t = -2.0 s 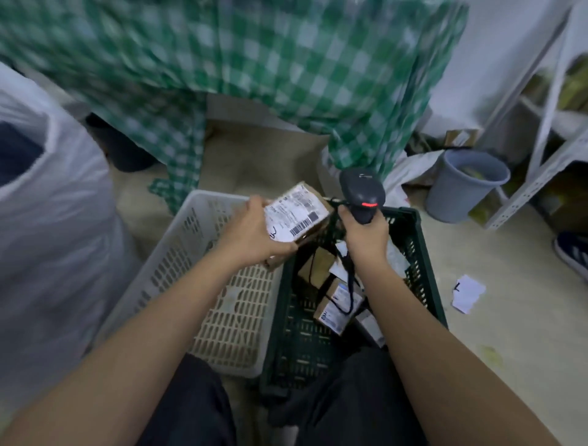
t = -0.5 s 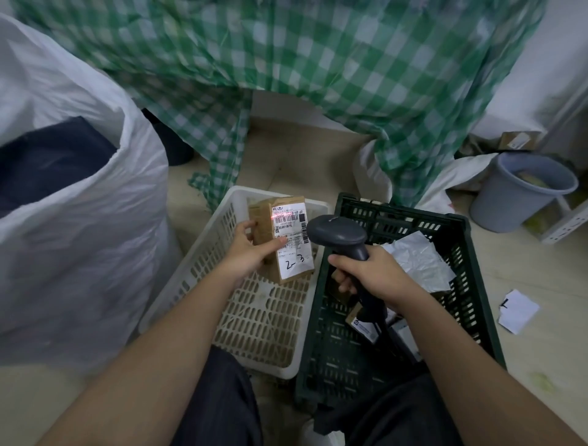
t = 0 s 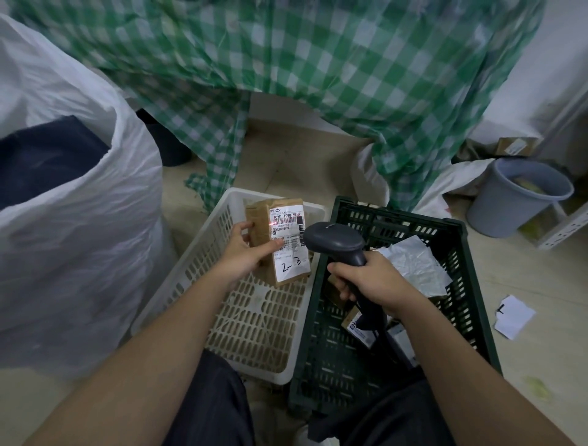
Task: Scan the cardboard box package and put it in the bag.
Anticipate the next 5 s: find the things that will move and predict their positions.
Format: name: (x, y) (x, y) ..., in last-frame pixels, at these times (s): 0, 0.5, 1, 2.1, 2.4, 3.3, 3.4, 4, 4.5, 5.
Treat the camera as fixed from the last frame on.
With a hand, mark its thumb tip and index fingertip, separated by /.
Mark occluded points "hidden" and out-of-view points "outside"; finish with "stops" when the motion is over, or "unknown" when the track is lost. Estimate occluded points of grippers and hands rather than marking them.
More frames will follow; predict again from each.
black barcode scanner: (336, 242) (350, 190) (160, 56) (121, 21) outside (374, 198) (428, 228) (426, 262) (432, 258) (432, 267)
brown cardboard box with white label: (278, 241) (251, 223) outside (79, 163) (74, 155) (94, 178) stops
cardboard box with red tape: (361, 326) (361, 326) (361, 326) (361, 326) (361, 326) (361, 326) (361, 326) (361, 326) (373, 318) (384, 325)
large white woven sack: (73, 198) (73, 198) (73, 198) (71, 225) (46, 223) (70, 199) stops
left hand: (283, 243)/(254, 222) (246, 225)/(220, 200) outside (59, 185)/(59, 152) (62, 163)/(69, 143) (266, 167)/(264, 153) (332, 210)/(327, 198) (374, 289)/(369, 288) (376, 311)/(362, 296) (382, 325)/(368, 304)
right hand: (329, 267)/(335, 276) (328, 215)/(328, 223) (134, 115)/(153, 138) (122, 74)/(121, 64) (120, 39)/(122, 28) (361, 235)/(376, 235) (411, 265)/(423, 265) (409, 276)/(411, 284) (416, 268)/(421, 269) (415, 274)/(421, 273)

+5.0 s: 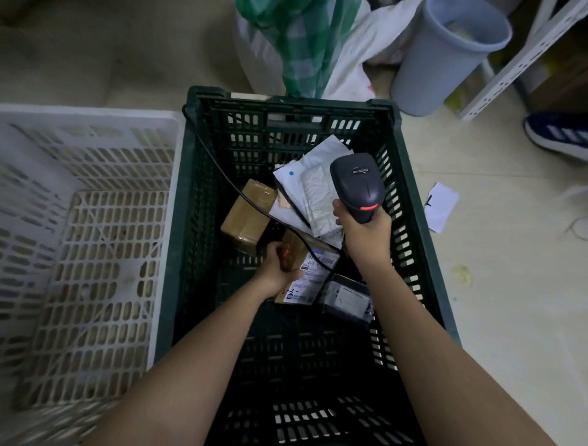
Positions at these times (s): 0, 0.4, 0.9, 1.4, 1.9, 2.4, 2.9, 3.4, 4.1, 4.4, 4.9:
black barcode scanner: (358, 186) (348, 187) (374, 63) hidden outside outside outside hidden hidden hidden hidden
cardboard box with red tape: (306, 269) (295, 281) (244, 282) outside outside (14, 184) (23, 181) outside hidden outside outside
left hand: (303, 274)/(282, 247) (299, 274)/(277, 250) (262, 269)/(230, 233) outside outside outside outside unknown
right hand: (335, 202)/(343, 199) (328, 206)/(334, 211) (327, 115)/(346, 109) unknown

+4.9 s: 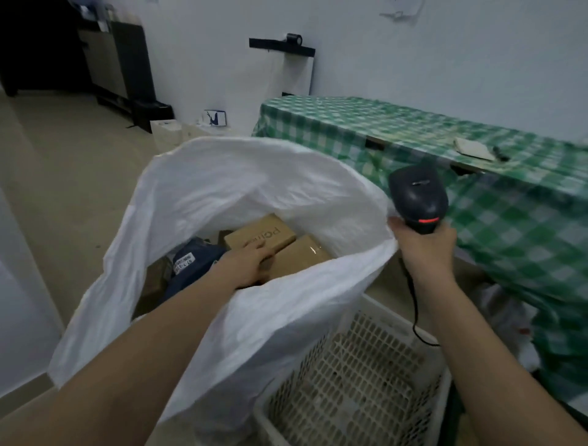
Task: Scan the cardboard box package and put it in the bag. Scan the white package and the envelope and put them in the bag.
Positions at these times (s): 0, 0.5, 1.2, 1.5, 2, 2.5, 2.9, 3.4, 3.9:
black barcode scanner: (419, 197) (466, 278) outside outside outside outside outside outside outside
cardboard box with red tape: (260, 235) (253, 248) (253, 248) (253, 248) hidden hidden hidden hidden hidden
large white woven sack: (230, 276) (236, 290) stops
left hand: (267, 272)/(272, 248) (319, 261)/(324, 247) (548, 404)/(521, 402) (510, 363)/(483, 346) (550, 404)/(532, 392) outside outside/(452, 425) outside outside
right hand: (388, 218)/(397, 215) (440, 300)/(451, 291) outside outside outside outside outside outside outside

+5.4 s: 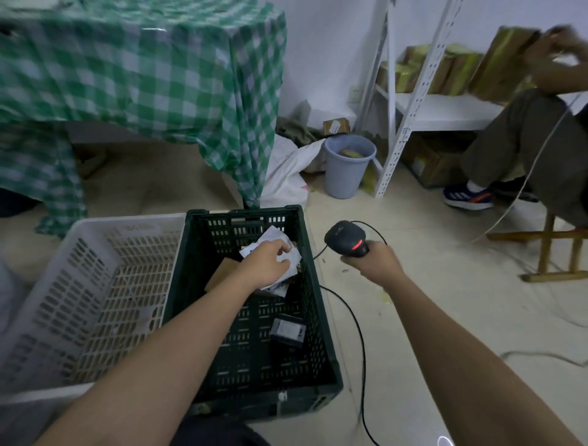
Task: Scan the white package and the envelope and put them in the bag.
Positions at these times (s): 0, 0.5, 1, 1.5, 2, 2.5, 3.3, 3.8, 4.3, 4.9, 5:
black barcode scanner: (346, 239) (297, 246) (296, 239) (293, 239) (281, 245) (205, 235) (145, 314) (152, 307) (151, 303) outside outside
small white padded mailer: (284, 259) (284, 259) (284, 259) (274, 259) (252, 252) (181, 256) (146, 307) (147, 305) (146, 300) outside outside
left hand: (288, 257)/(289, 248) (248, 285)/(248, 282) (281, 281)/(274, 266) (282, 279)/(279, 264) (240, 251)/(244, 254) (137, 261)/(142, 257) (101, 300)/(102, 294) (103, 300)/(101, 294) (96, 299)/(94, 294) outside outside
right hand: (344, 258)/(354, 261) (285, 253)/(295, 261) (286, 243)/(297, 255) (284, 242)/(294, 255) (273, 251)/(286, 262) (193, 252)/(208, 248) (145, 307)/(180, 318) (174, 278)/(189, 314) (168, 273)/(186, 311) (1, 202)/outside outside

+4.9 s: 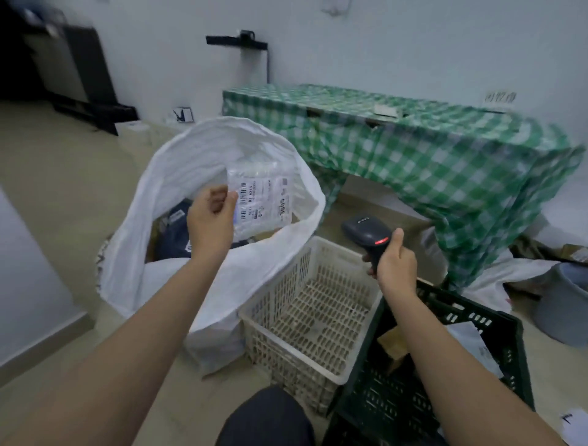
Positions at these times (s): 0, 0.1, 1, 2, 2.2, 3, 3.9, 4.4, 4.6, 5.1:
black barcode scanner: (368, 235) (355, 224) (389, 247) (478, 339) (480, 347) (465, 331) (457, 300) (403, 328) (397, 325) (429, 331)
small white padded mailer: (260, 200) (232, 184) (217, 193) stops
white plastic envelope with blue dot: (473, 348) (473, 348) (473, 348) (473, 348) (473, 348) (448, 342) (408, 295) (375, 322) (370, 322) (389, 332)
left hand: (232, 190)/(228, 189) (204, 169)/(201, 167) (314, 219)/(319, 211) (438, 353)/(434, 351) (444, 377)/(445, 361) (426, 342)/(419, 329) (370, 308)/(370, 304) (350, 360)/(351, 357) (359, 370)/(350, 366) (365, 313)/(356, 303)
right hand: (399, 225)/(368, 251) (384, 213)/(353, 242) (419, 239)/(397, 265) (467, 347)/(474, 352) (473, 357)/(478, 362) (457, 339)/(460, 341) (443, 308)/(449, 307) (385, 336)/(396, 336) (383, 346)/(391, 334) (417, 353)/(424, 335)

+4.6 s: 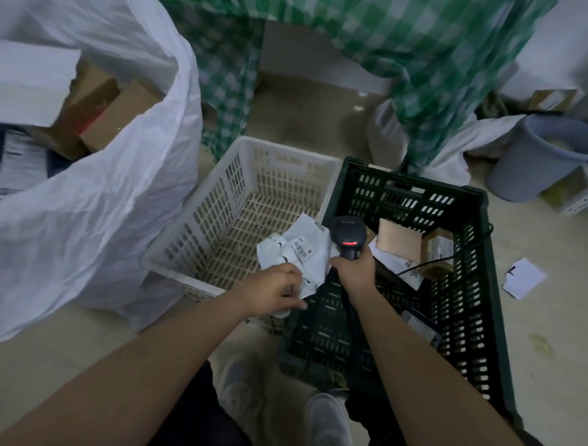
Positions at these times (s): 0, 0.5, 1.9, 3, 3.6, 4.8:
black barcode scanner: (348, 235) (387, 238) (337, 195) (340, 209) (240, 73) outside
white plastic envelope with blue dot: (299, 255) (332, 259) (264, 216) (265, 192) outside (4, 41)
large white woven sack: (87, 156) (87, 156) (87, 156) (87, 156) (87, 156) (69, 169)
left hand: (304, 302)/(293, 298) (306, 230)/(295, 218) (228, 201)/(235, 188) (237, 186)/(244, 172) outside (113, 138)/(105, 93)
right hand: (333, 264)/(342, 247) (373, 268)/(381, 245) (324, 221)/(331, 213) (323, 233)/(329, 247) (211, 109)/(225, 114) (188, 55)/(185, 31)

